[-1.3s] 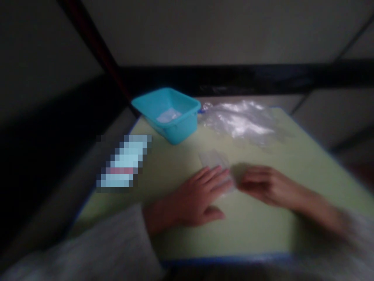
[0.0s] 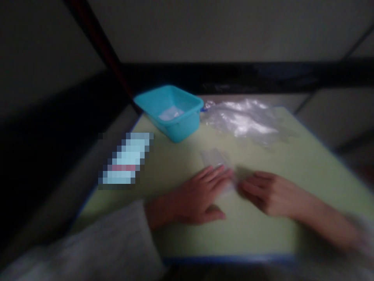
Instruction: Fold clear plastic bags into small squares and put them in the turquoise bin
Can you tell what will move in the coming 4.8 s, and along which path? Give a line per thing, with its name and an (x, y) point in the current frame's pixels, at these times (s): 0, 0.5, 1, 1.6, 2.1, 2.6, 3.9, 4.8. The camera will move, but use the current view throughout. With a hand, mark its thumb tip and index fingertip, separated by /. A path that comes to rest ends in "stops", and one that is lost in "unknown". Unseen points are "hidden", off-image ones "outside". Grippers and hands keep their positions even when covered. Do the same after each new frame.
folded clear plastic bag: (218, 165) (220, 172) (219, 172) (222, 170) (222, 177) (226, 173) (218, 168) (222, 172)
left hand: (228, 220)/(233, 182) (206, 170)/(210, 152) (217, 197)/(219, 196) (215, 192)/(216, 194) (220, 202)/(221, 201) (214, 183)/(214, 189) (215, 173)/(209, 149) (223, 193)/(224, 167)
right hand: (245, 195)/(246, 199) (243, 195)/(247, 201) (243, 195)/(247, 202) (241, 193)/(244, 193) (241, 193)/(231, 190) (240, 184)/(240, 188) (220, 202)/(216, 167) (221, 202)/(220, 165)

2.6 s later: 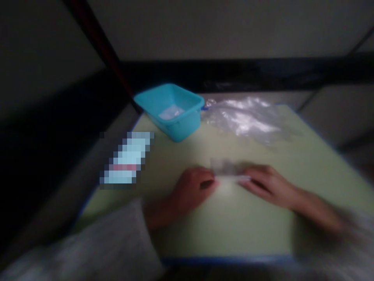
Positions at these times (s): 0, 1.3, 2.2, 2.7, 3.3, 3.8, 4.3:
folded clear plastic bag: (228, 173) (220, 167) (223, 171) (226, 169) (227, 168) (231, 168) (235, 166)
left hand: (216, 183)/(215, 189) (216, 172)/(210, 148) (225, 193)/(225, 166) (227, 196)/(226, 166) (225, 196)/(224, 165) (221, 178)/(225, 170) (222, 170)/(221, 168)
right hand: (242, 183)/(242, 187) (222, 202)/(217, 167) (222, 202)/(221, 165) (229, 199)/(227, 160) (235, 183)/(228, 182) (241, 171)/(239, 176) (240, 166)/(239, 151)

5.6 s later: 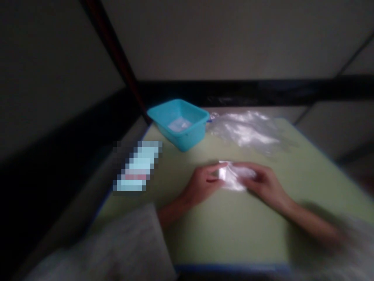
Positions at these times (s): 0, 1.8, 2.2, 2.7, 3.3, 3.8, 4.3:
folded clear plastic bag: (236, 176) (238, 175) (258, 155) (224, 154) (223, 162) stops
turquoise plastic bin: (179, 124) hidden (210, 141) (233, 156) (236, 159) (238, 159) (239, 159)
right hand: (237, 179)/(232, 169) (242, 177)/(236, 167) (263, 157)/(259, 144) (247, 139)/(232, 136) (238, 166)/(215, 155) (240, 162)/(218, 152) (239, 164)/(215, 156)

